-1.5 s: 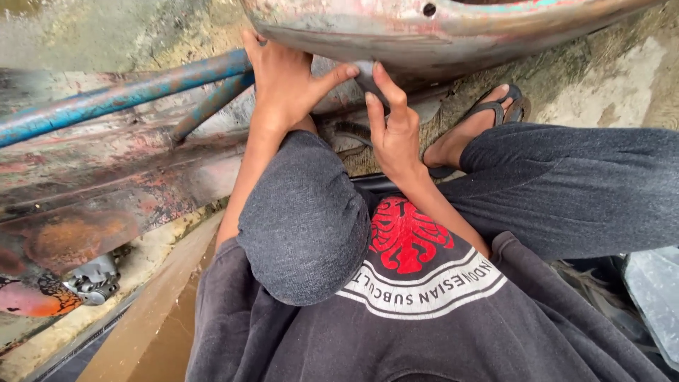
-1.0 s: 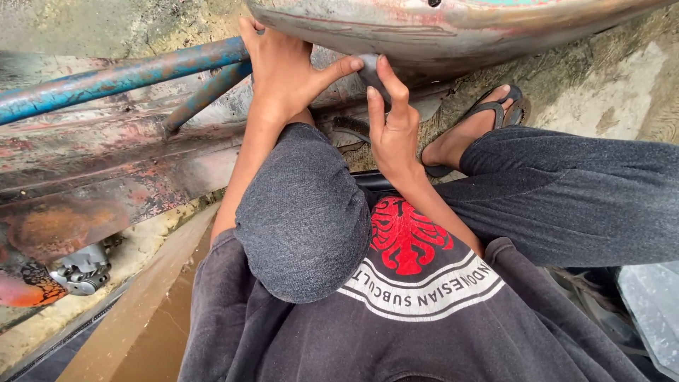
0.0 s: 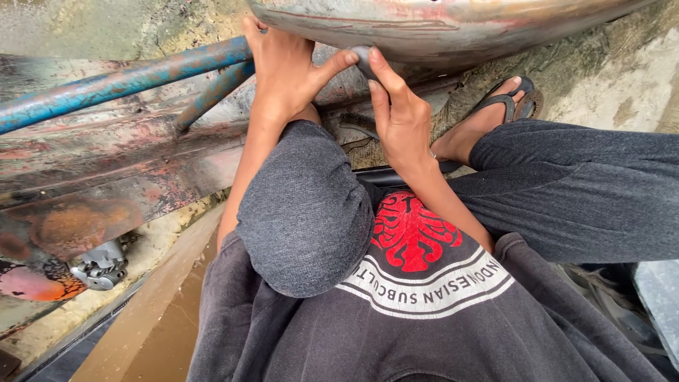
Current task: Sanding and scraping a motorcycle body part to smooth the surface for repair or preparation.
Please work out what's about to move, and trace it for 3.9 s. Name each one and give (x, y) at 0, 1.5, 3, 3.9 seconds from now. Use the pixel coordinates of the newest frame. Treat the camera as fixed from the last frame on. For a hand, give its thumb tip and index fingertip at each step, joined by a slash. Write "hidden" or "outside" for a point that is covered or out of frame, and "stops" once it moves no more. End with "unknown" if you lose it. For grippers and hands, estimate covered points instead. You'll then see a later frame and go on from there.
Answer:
left hand: (359, 59)/(331, 24) (366, 63)/(335, 23) (370, 71)/(333, 21) (370, 67)/(326, 29)
right hand: (374, 88)/(377, 60) (375, 91)/(389, 62) (372, 94)/(386, 69) (379, 90)/(379, 75)

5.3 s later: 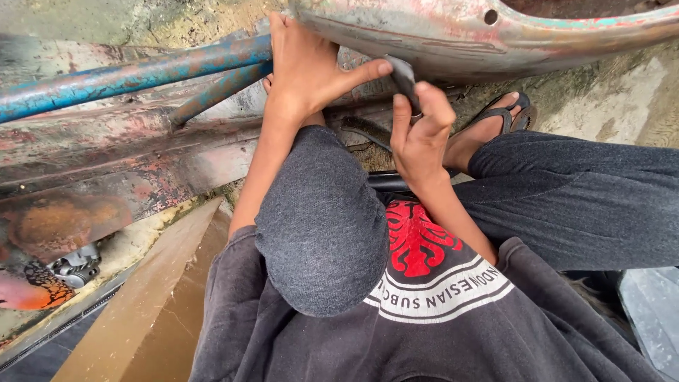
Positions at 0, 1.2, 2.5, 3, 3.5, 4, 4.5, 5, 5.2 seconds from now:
folded grey sandpaper: (402, 77) (399, 86) (399, 76) (394, 75) (388, 71) (391, 75) (389, 76) (391, 76) (390, 71)
left hand: (392, 71)/(351, 37) (397, 78)/(354, 16) (393, 71)/(354, 25) (390, 72)/(353, 23) (385, 68)/(349, 23) (388, 68)/(342, 27) (387, 65)/(345, 27) (388, 68)/(345, 24) (387, 66)/(345, 21)
right hand: (398, 101)/(424, 89) (399, 116)/(418, 79) (401, 109)/(415, 71) (398, 107)/(409, 68) stops

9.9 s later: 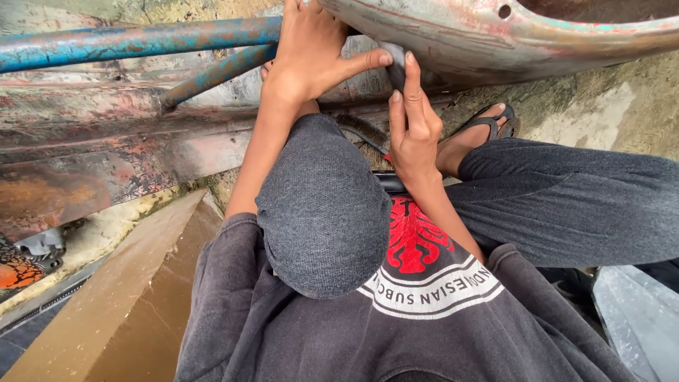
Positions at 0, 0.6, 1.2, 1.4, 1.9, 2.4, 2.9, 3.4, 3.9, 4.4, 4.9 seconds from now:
folded grey sandpaper: (396, 65) (392, 69) (385, 68) (385, 68) (382, 64) (391, 68) (388, 67) (377, 52) (394, 69) stops
left hand: (392, 67)/(364, 11) (391, 65)/(347, 21) (385, 62)/(345, 28) (385, 62)/(343, 30) (383, 59)/(336, 40) (388, 65)/(344, 29) (386, 61)/(346, 20) (377, 51)/(339, 35) (388, 62)/(346, 19) (389, 61)/(345, 23) (387, 61)/(341, 30)
right hand: (396, 97)/(411, 62) (395, 100)/(407, 62) (390, 97)/(400, 59) (390, 98)/(400, 58) (387, 96)/(396, 56) (391, 99)/(405, 58) (389, 96)/(402, 57) (384, 88)/(395, 44) (395, 97)/(408, 60) stops

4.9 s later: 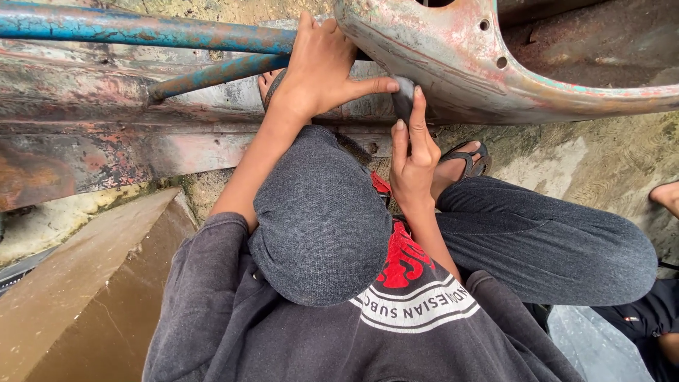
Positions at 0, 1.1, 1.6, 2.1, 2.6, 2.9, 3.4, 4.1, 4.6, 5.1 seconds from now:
folded grey sandpaper: (403, 99) (391, 75) (405, 96) (407, 96) (405, 96) (403, 85) (405, 95) (399, 89) (389, 69) (371, 52)
left hand: (399, 89)/(358, 52) (391, 73)/(358, 53) (398, 89)/(370, 43) (401, 90)/(362, 53) (401, 90)/(356, 56) (398, 82)/(358, 56) (399, 88)/(355, 53) (396, 81)/(359, 51) (388, 71)/(359, 48) (379, 58)/(367, 46)
right hand: (402, 125)/(420, 92) (393, 109)/(413, 72) (401, 123)/(421, 92) (401, 123)/(424, 91) (400, 124)/(425, 90) (401, 116)/(423, 80) (401, 123)/(423, 88) (401, 115)/(419, 79) (395, 108)/(408, 69) (386, 99)/(392, 57)

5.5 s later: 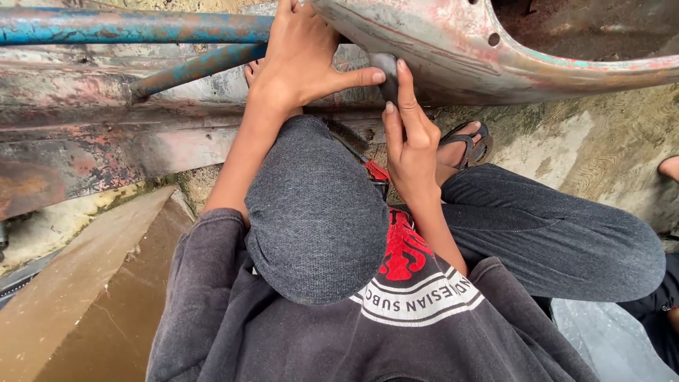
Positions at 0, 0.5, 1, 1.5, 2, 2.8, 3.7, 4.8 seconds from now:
folded grey sandpaper: (386, 76) (384, 79) (384, 78) (384, 78) (370, 60) (386, 76) (362, 52) (389, 82)
left hand: (385, 79)/(351, 28) (386, 82)/(346, 27) (383, 78)/(345, 28) (383, 74)/(341, 34) (376, 69)/(342, 41) (385, 73)/(347, 21) (373, 58)/(341, 41) (386, 79)/(347, 37)
right hand: (390, 108)/(403, 67) (386, 108)/(398, 71) (385, 109)/(401, 71) (386, 109)/(400, 70) (379, 101)/(385, 59) (388, 110)/(401, 70) (374, 96)/(383, 54) (389, 111)/(392, 104)

